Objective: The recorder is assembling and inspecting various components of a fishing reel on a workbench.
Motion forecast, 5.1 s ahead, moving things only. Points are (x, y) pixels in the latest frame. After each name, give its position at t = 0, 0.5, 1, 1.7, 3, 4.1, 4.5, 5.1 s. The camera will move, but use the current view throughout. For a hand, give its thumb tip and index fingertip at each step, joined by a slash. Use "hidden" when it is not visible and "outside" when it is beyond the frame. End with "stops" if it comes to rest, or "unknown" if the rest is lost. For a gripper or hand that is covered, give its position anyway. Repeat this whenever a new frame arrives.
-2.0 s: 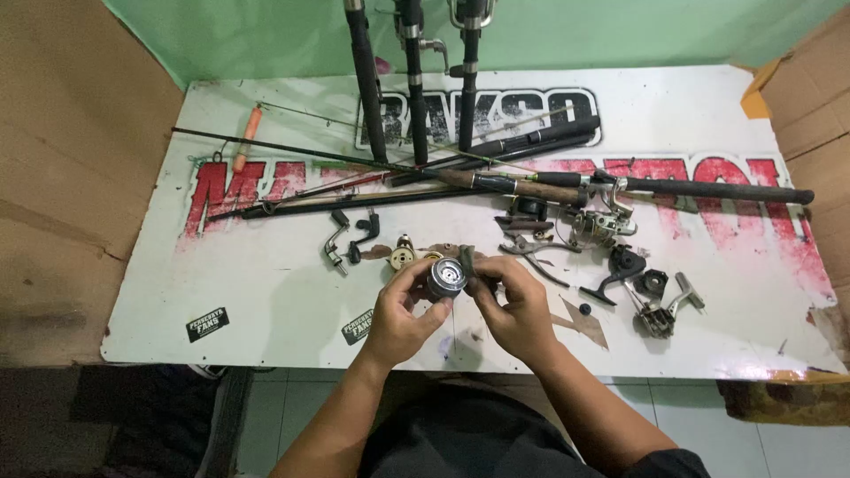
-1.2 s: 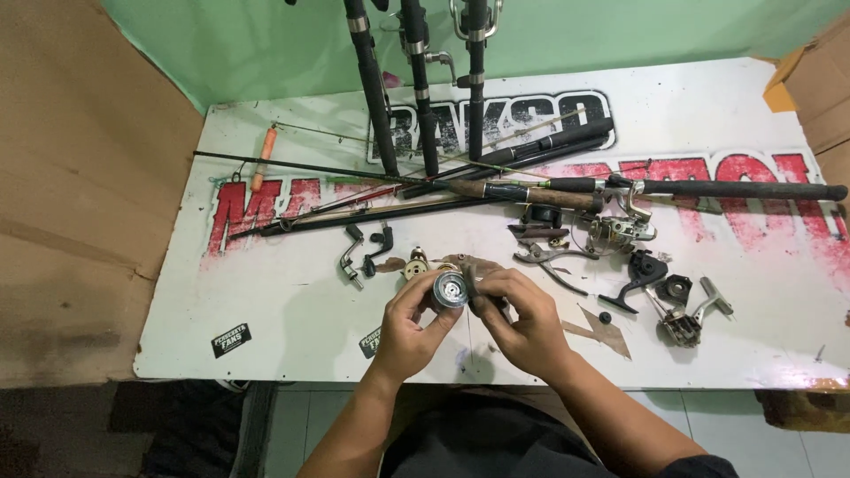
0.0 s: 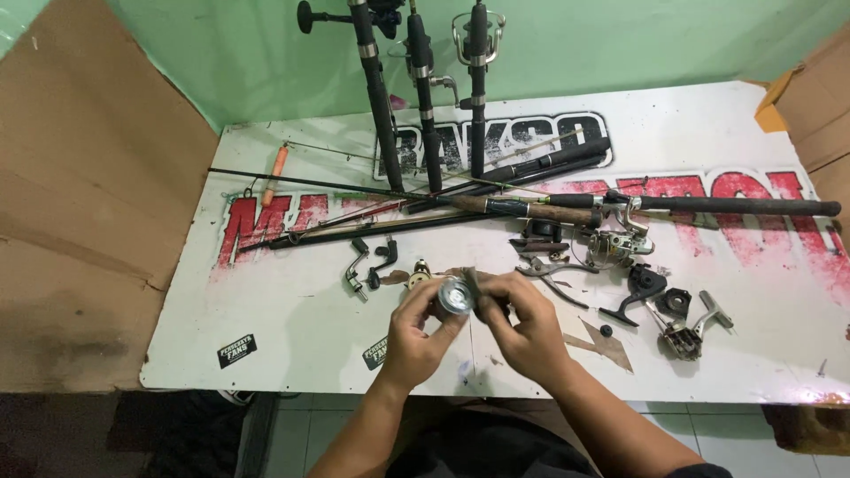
silver metal reel spool: (456, 295) (458, 294) (459, 296) (460, 293) (423, 285) (436, 286) (449, 279) (456, 277)
grey-green sandpaper sheet: (475, 285) (477, 282) (474, 283) (478, 284) (538, 278) (533, 271) stops
small dark folded sandpaper strip: (542, 247) (542, 247) (542, 247) (542, 247) (542, 247) hidden hidden (516, 253)
left hand: (467, 313)/(459, 287) (470, 310)/(460, 285) (471, 313)/(460, 286) (473, 312)/(462, 286) (435, 303)/(424, 280) (450, 305)/(438, 278) (467, 296)/(451, 267) (461, 292)/(455, 266)
right hand: (479, 298)/(471, 292) (483, 292)/(477, 286) (481, 290)/(473, 285) (482, 292)/(476, 285) (531, 280)/(533, 263) (542, 239)/(537, 229) (548, 241)/(547, 231) (514, 270)/(512, 253)

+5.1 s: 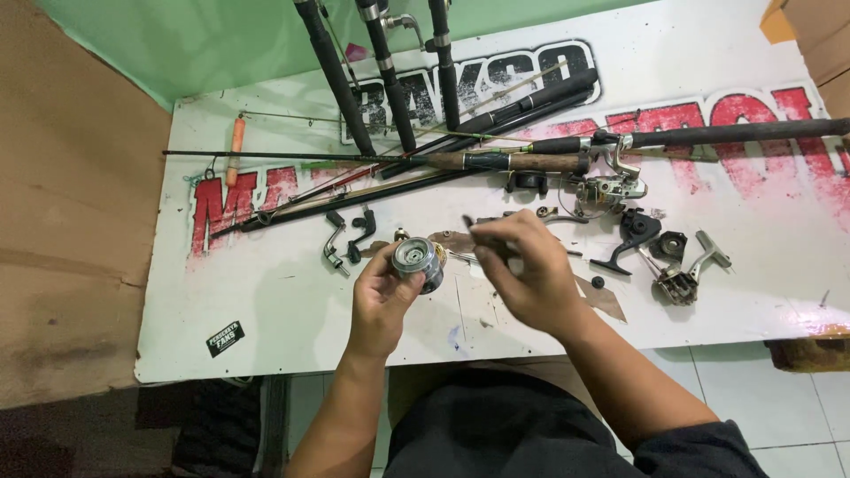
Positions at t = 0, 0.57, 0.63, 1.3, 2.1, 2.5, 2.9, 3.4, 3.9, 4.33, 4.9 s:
small dark folded sandpaper strip: (478, 230) (436, 253) hidden hidden hidden hidden hidden hidden hidden hidden hidden
left hand: (421, 277)/(416, 247) (423, 292)/(422, 265) (424, 292)/(423, 266) (426, 292)/(431, 270) (419, 291)/(427, 263) (428, 291)/(420, 255) (433, 288)/(427, 257) (423, 284)/(426, 257) (440, 285)/(430, 250) (430, 280)/(420, 247) (421, 279)/(424, 245)
right hand: (477, 249)/(472, 231) (451, 271)/(432, 270) (449, 276)/(429, 275) (446, 283)/(432, 276) (442, 287)/(426, 285) (448, 287)/(432, 272) (449, 287)/(429, 285) (445, 296)/(429, 288) (448, 280)/(433, 268) (443, 282)/(428, 275) (451, 265)/(436, 259)

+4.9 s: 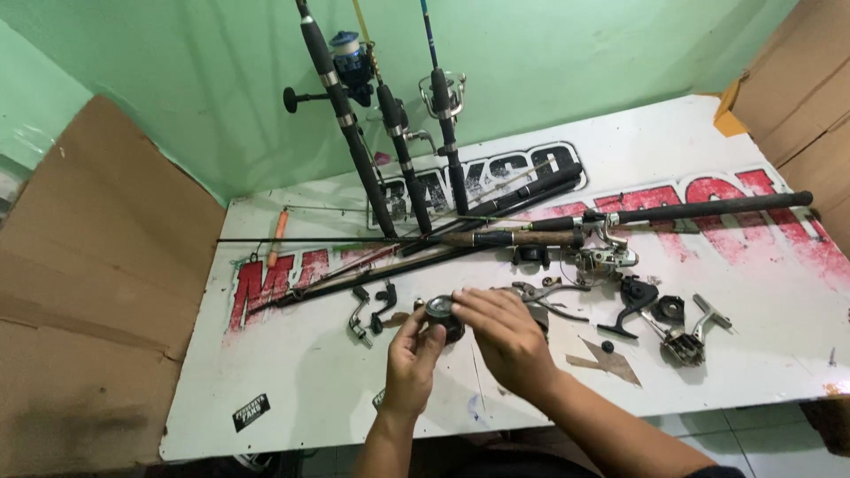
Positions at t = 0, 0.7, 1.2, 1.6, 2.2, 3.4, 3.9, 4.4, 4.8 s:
left hand: (440, 332)/(442, 305) (452, 338)/(444, 310) (451, 341)/(453, 313) (452, 346)/(450, 317) (462, 345)/(453, 316) (459, 338)/(461, 309) (467, 332)/(462, 303) (461, 330)/(456, 301) (456, 328)/(456, 298)

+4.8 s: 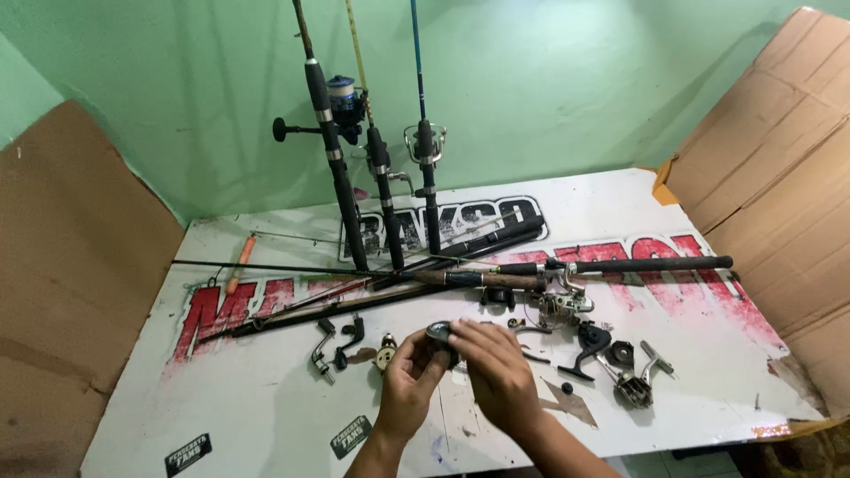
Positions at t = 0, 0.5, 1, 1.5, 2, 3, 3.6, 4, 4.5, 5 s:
left hand: (443, 359)/(441, 330) (448, 359)/(441, 328) (449, 366)/(441, 334) (443, 361)/(442, 331) (436, 358)/(439, 331) (452, 367)/(440, 339) (447, 361)/(447, 338) (444, 359)/(447, 336) (453, 370)/(442, 339) (452, 372)/(448, 346)

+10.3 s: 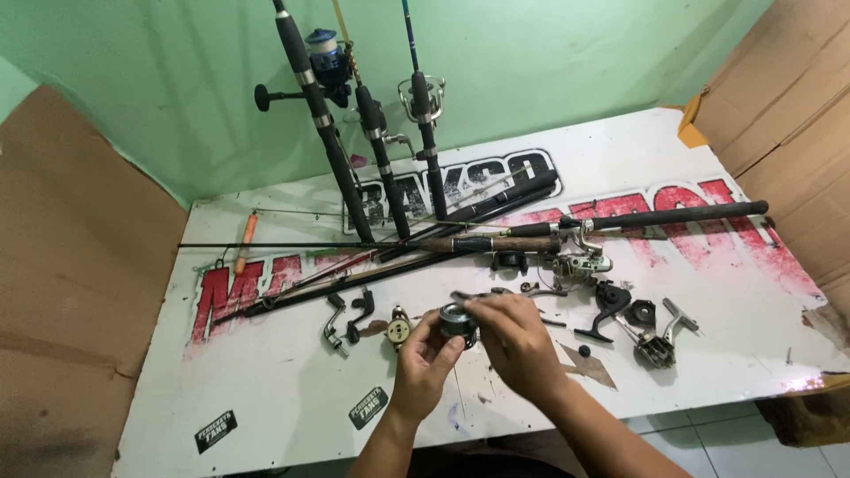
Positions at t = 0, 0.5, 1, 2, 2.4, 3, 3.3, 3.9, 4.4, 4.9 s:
small dark folded sandpaper strip: (462, 297) (462, 297) (457, 303) (449, 313) (456, 306) (454, 310) (458, 304) stops
right hand: (479, 319)/(466, 306) (478, 315)/(468, 306) (475, 327)/(464, 309) (468, 336)/(458, 322) (472, 328)/(462, 314) (474, 334)/(461, 318) (476, 328)/(465, 314) (469, 329)/(459, 312) stops

